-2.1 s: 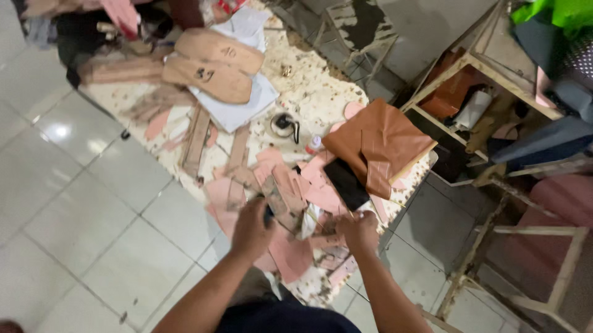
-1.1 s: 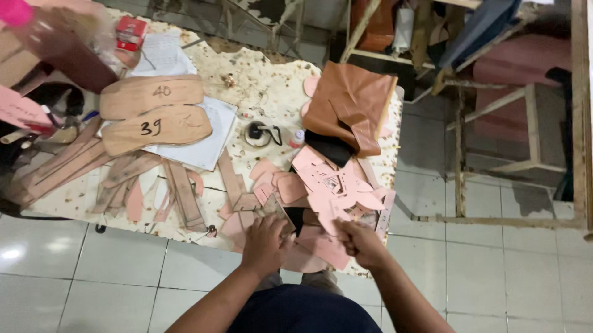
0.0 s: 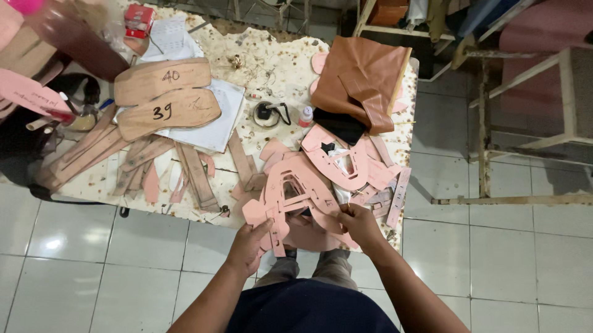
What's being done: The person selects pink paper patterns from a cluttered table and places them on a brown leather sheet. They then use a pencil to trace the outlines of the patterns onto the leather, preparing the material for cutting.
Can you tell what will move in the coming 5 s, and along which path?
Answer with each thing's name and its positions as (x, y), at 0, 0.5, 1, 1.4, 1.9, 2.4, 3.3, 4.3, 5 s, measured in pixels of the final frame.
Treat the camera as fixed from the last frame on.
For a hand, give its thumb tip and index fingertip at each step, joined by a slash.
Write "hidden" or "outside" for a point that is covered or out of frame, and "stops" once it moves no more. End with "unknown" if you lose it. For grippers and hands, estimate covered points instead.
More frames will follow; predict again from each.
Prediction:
pink U-shaped shoe pattern: (289, 185) (288, 177) (298, 185) (305, 187) (373, 200) (417, 202) (501, 274) outside outside
pink U-shaped shoe pattern marked 37: (298, 188) (349, 153) (318, 162) (304, 156) (304, 156) (304, 156) (304, 156) hidden hidden
small pink slotted strip pattern: (276, 236) (273, 213) (272, 215) (272, 219) (276, 213) (279, 212) hidden hidden hidden
small pink tongue-shaped pattern: (255, 214) (251, 195) (252, 196) (254, 200) (253, 200) (244, 192) hidden hidden hidden
left hand: (269, 221)/(272, 214) (262, 201)/(265, 193) (258, 202)/(263, 193) (257, 203)/(266, 194) (256, 196)/(244, 190) (274, 199)/(259, 184) (451, 283)/(451, 281) outside outside
right hand: (333, 210)/(330, 210) (373, 192)/(372, 191) (349, 199)/(347, 198) (333, 216)/(337, 197) (399, 226)/(398, 219) (439, 257)/(440, 250) outside outside outside

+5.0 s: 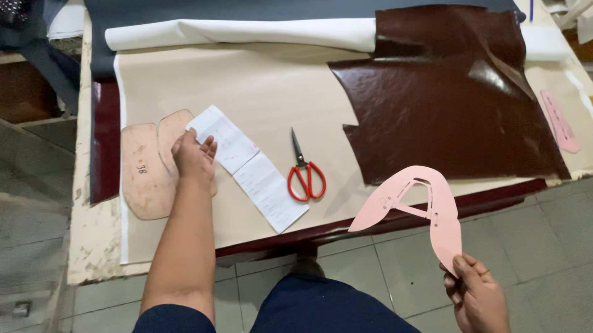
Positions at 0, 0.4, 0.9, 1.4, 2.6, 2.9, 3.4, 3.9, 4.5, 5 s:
pink U-shaped shoe pattern: (415, 197) (427, 162) (403, 108) (397, 107) (399, 108) (386, 126) (319, 170) (222, 213) outside outside
white folded paper note: (246, 167) (251, 161) (280, 188) (273, 189) (274, 183) (274, 179) (266, 148) (266, 148) hidden hidden
left hand: (190, 125)/(190, 127) (183, 128)/(198, 127) (274, 224)/(260, 208) (260, 224)/(237, 219) (256, 214)/(234, 208) (243, 154)/(229, 144) (240, 180)/(243, 172) (198, 277)/(208, 268) outside outside
right hand: (461, 261)/(454, 258) (469, 212)/(462, 212) (438, 140)/(437, 140) (427, 138)/(427, 138) (431, 140)/(432, 141) (426, 164)/(424, 162) (370, 196)/(368, 197) (281, 234)/(284, 238) (210, 183)/(222, 177) unknown

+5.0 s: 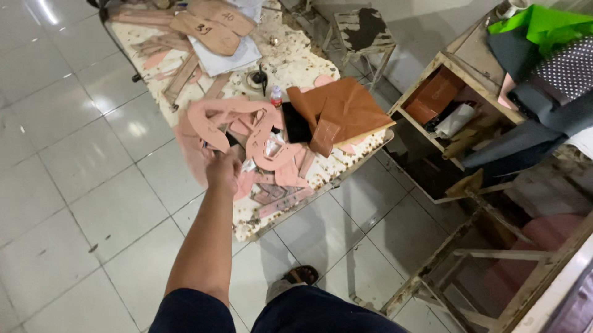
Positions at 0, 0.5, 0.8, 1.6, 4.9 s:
pink U-shaped shoe pattern marked 37: (259, 125) (263, 122) (341, 155) (453, 303) (429, 325)
left hand: (235, 142)/(230, 146) (258, 146)/(258, 148) (311, 203)/(312, 199) (268, 154)/(269, 151) (287, 184)/(289, 190)

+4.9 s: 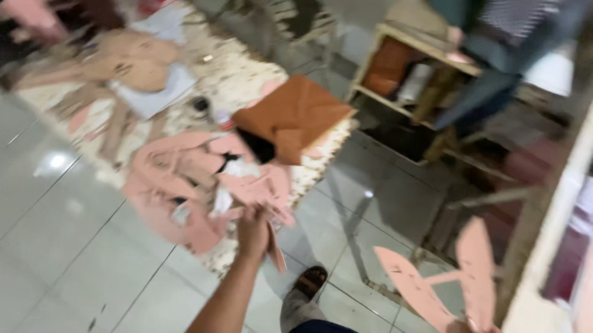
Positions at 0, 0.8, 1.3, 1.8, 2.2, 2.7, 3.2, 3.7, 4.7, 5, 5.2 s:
pink U-shaped shoe pattern marked 37: (445, 291) outside outside outside outside outside outside outside stops
small pink tongue-shaped pattern: (275, 250) outside outside outside outside outside outside outside outside outside outside
left hand: (268, 205)/(272, 209) outside outside outside outside outside outside outside outside outside outside
right hand: (465, 314)/(459, 310) outside outside outside outside outside outside outside stops

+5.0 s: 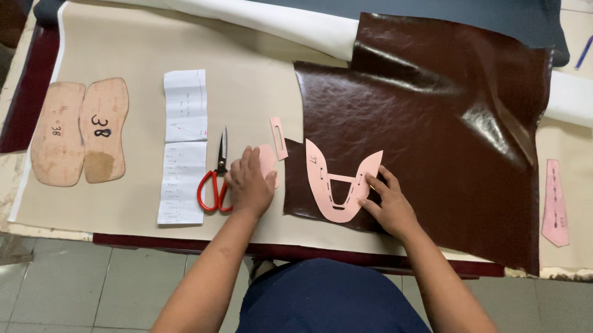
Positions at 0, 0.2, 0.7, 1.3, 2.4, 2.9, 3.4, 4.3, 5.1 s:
pink U-shaped shoe pattern marked 37: (341, 189) (341, 189) (341, 190) (340, 190) (342, 189) (345, 155) (337, 121) (380, 200) (415, 217)
small pink slotted strip pattern: (279, 138) (279, 138) (285, 133) (295, 180) (294, 180) (295, 181) (293, 181) (287, 179) (277, 174)
left hand: (272, 176)/(255, 151) (264, 164)/(258, 141) (284, 142)/(272, 130) (294, 191)/(290, 175) (293, 201)/(293, 179) (293, 203)/(293, 181) (291, 209)/(291, 187) (278, 204)/(279, 182) (273, 186)/(254, 165)
right hand: (360, 202)/(367, 175) (361, 203)/(367, 175) (361, 202)/(368, 175) (360, 202)/(367, 176) (358, 205)/(368, 176) (362, 170)/(371, 145) (354, 134)/(362, 111) (390, 222)/(407, 209) (419, 248)/(436, 231)

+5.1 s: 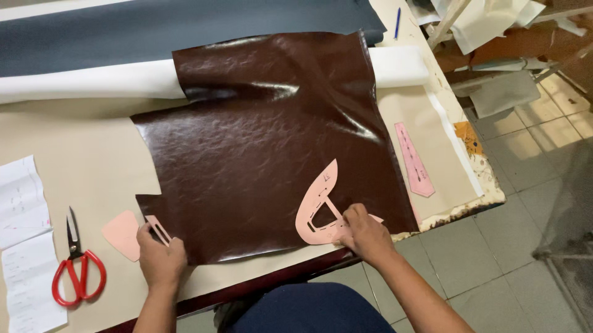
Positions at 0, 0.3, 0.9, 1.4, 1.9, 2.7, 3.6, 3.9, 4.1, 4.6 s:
pink U-shaped shoe pattern marked 37: (326, 213) (351, 220) (420, 237) hidden hidden (345, 173) (269, 198) (262, 201) (259, 207) (256, 207)
small pink slotted strip pattern: (159, 231) (179, 192) (294, 60) (267, 26) (319, 207) (208, 235) (183, 249) (186, 221) (187, 216) (187, 216)
glossy dark brown leather sheet: (276, 153) (276, 153) (272, 151) (392, 78) (311, 99) (293, 126) stops
left hand: (174, 240)/(147, 226) (168, 205)/(169, 202) (282, 64)/(280, 65) (247, 55)/(245, 59) (317, 219)/(321, 228) (211, 243)/(217, 243) (186, 262)/(191, 259) (191, 233)/(176, 221) (226, 235)/(218, 215) (232, 232)/(224, 208)
right hand: (337, 242)/(346, 219) (345, 240)/(359, 235) (398, 246)/(407, 246) unknown

